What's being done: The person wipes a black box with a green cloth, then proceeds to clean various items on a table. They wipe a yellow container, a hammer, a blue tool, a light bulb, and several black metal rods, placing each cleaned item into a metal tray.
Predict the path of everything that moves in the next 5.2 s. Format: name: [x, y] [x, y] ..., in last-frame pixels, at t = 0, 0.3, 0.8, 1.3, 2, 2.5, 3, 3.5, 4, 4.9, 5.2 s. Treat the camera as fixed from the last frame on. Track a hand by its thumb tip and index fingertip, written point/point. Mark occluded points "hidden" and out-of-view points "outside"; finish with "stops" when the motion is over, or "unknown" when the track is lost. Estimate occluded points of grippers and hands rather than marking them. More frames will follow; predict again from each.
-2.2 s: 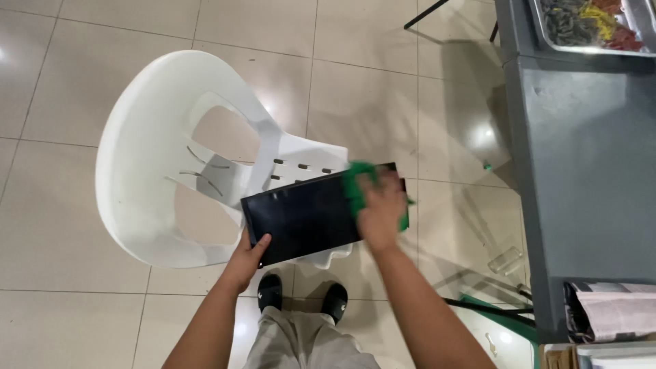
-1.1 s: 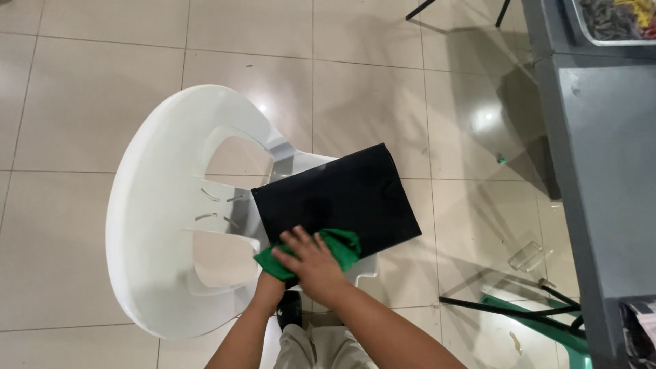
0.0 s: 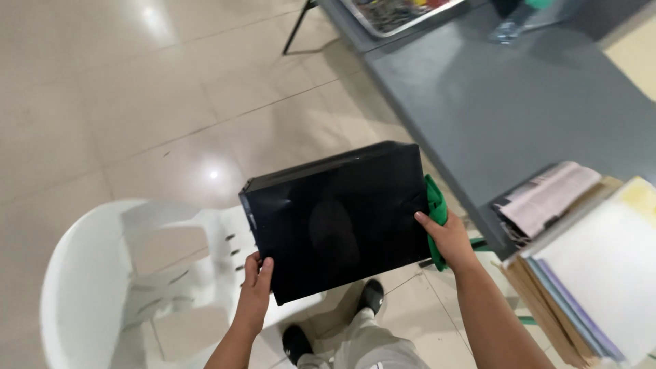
black plastic box: [338, 222] [391, 185] [437, 146] [461, 184] [584, 303] [550, 296] [558, 308] stops
green cloth: [436, 215] [508, 196] [570, 137] [502, 231] outside outside outside [509, 125] [426, 70] [389, 61] [395, 62]
metal tray of crayons: [400, 12] [400, 12] [400, 12] [400, 12] [400, 12] [400, 12] [400, 12] [400, 12] [400, 12] [381, 15] [386, 21]
left hand: [268, 259]/[268, 255] [332, 201]/[325, 191] [406, 152]/[389, 150] [439, 116]/[432, 131] [568, 217]/[564, 217] [548, 242]/[533, 229] [572, 240]/[572, 214] [482, 127]/[493, 121] [422, 61]/[430, 52] [348, 6]/[350, 6] [353, 12]/[356, 10]
right hand: [417, 214]/[423, 209] [491, 188]/[495, 187] [557, 138]/[573, 138] [492, 227]/[508, 223] outside outside/[636, 360] outside [507, 123]/[529, 111] [435, 60]/[455, 56] [396, 49]/[414, 49] [403, 54]/[417, 55]

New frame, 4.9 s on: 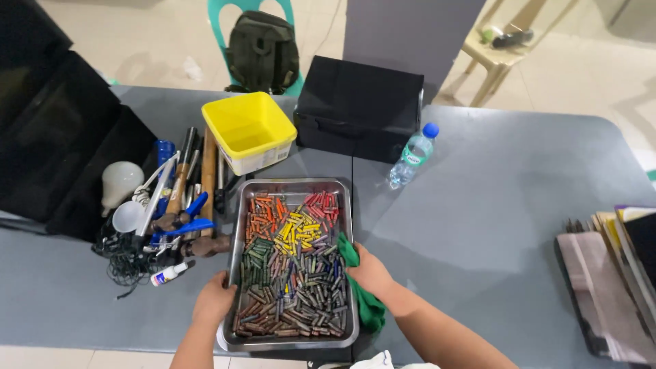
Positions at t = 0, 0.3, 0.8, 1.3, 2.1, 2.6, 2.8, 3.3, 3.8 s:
green cloth: [361, 287] [365, 280] [477, 290] [554, 301] [571, 277] [575, 287] [562, 290] [476, 261] [390, 208]
metal tray of crayons: [292, 263] [303, 260] [411, 268] [486, 286] [509, 278] stops
small dark crayon piece: hidden hidden hidden [399, 225] [407, 235] [412, 241] hidden hidden hidden
left hand: [234, 285]/[229, 275] [244, 280]/[237, 268] [352, 280]/[345, 267] [431, 297]/[424, 287] [421, 246]/[425, 234] [418, 243]/[424, 235] [472, 259]/[482, 249] [471, 259]/[464, 241] [371, 210]/[363, 190]
right hand: [348, 269]/[353, 243] [361, 266]/[364, 245] [478, 288]/[480, 267] [557, 300]/[556, 280] [578, 272]/[573, 246] [585, 281]/[583, 259] [570, 280]/[571, 262] [484, 258]/[466, 254] [394, 198]/[398, 188]

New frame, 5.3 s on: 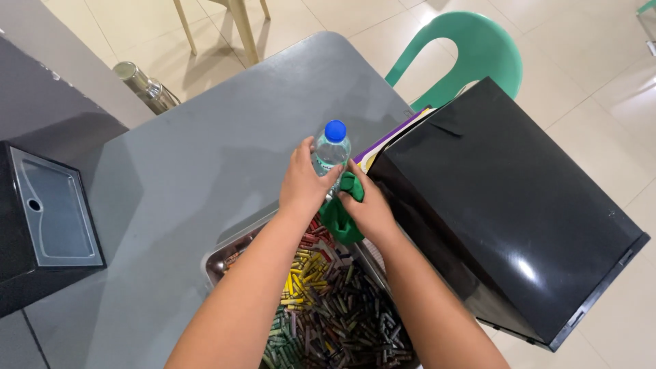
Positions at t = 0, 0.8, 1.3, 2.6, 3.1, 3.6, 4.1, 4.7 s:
green cloth: [343, 210] [106, 356] outside outside outside outside outside outside
water bottle with blue cap: [331, 156] [311, 177] stops
black plastic box with clear front: [43, 220] outside outside outside outside outside outside outside
left hand: [339, 167]/[311, 139] [34, 290]/outside outside outside outside outside outside outside
right hand: [340, 196]/[350, 161] [104, 335]/[95, 298] outside outside/[121, 330] outside outside outside outside

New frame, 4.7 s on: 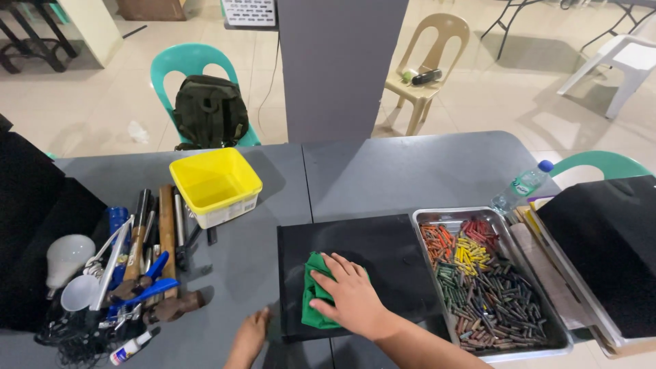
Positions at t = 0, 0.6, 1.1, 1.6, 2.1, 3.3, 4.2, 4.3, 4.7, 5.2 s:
green cloth: [320, 292] [397, 240] [416, 242] [423, 284] [421, 289] [584, 270] outside outside outside outside
black plastic box with clear front: [357, 275] [354, 281] [331, 235] [356, 265] [353, 276] [458, 245] [602, 207] [626, 205] [627, 218] [622, 220]
left hand: [268, 310]/[270, 318] [284, 291]/[280, 282] [258, 276]/[265, 257] [313, 351]/[326, 337] [294, 296]/[295, 281] [448, 332]/[420, 278] [649, 294]/[600, 229] outside/[620, 226] outside outside/[652, 256]
right hand: [314, 304]/[313, 272] [400, 242]/[407, 218] [421, 243]/[424, 217] [408, 262]/[404, 251] [428, 285]/[421, 261] [574, 288]/[573, 251] outside outside outside outside

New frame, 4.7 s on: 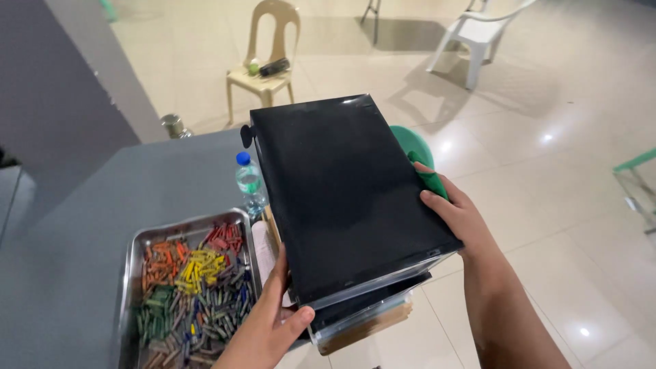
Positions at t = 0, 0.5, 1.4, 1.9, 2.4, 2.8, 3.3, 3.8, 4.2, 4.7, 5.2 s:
green cloth: [430, 179] [433, 176] [303, 258] [78, 330] [14, 341] outside outside outside outside outside outside
black plastic box with clear front: [346, 200] [348, 202] [369, 201] stops
left hand: [312, 304]/[283, 243] [328, 313]/[289, 257] [214, 313]/[180, 244] [57, 366]/[62, 301] outside/[1, 313] outside outside outside outside outside outside
right hand: [423, 193]/[416, 167] [430, 191]/[419, 168] [315, 289]/[316, 237] [78, 350]/[64, 302] [15, 347]/[32, 288] outside outside outside outside outside outside

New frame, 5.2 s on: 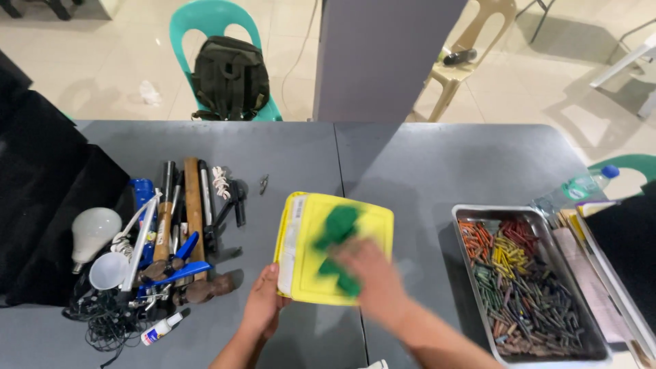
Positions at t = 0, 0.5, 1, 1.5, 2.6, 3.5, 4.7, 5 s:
green cloth: [340, 246] [420, 248] [464, 237] [481, 216] [273, 297] [312, 253] [425, 299] [426, 302]
yellow plastic cookie tub: [334, 249] [367, 265] [415, 247] [427, 222] [433, 220] stops
ball-peen hammer with black grip: [164, 218] [164, 218] [164, 218] [164, 218] [170, 220] [341, 226] [415, 234] [411, 225]
left hand: [270, 264]/[287, 264] [320, 275]/[321, 265] [391, 261]/[377, 258] [397, 236]/[381, 232] [188, 277]/[176, 251] [281, 282]/[285, 274] [434, 176]/[434, 160] [429, 230]/[425, 208]
right hand: [344, 285]/[330, 250] [421, 262]/[422, 240] [469, 248]/[466, 229] [486, 239]/[489, 209] [294, 310]/[272, 279] [314, 248]/[309, 237] [418, 298]/[414, 285] [419, 292]/[411, 272]

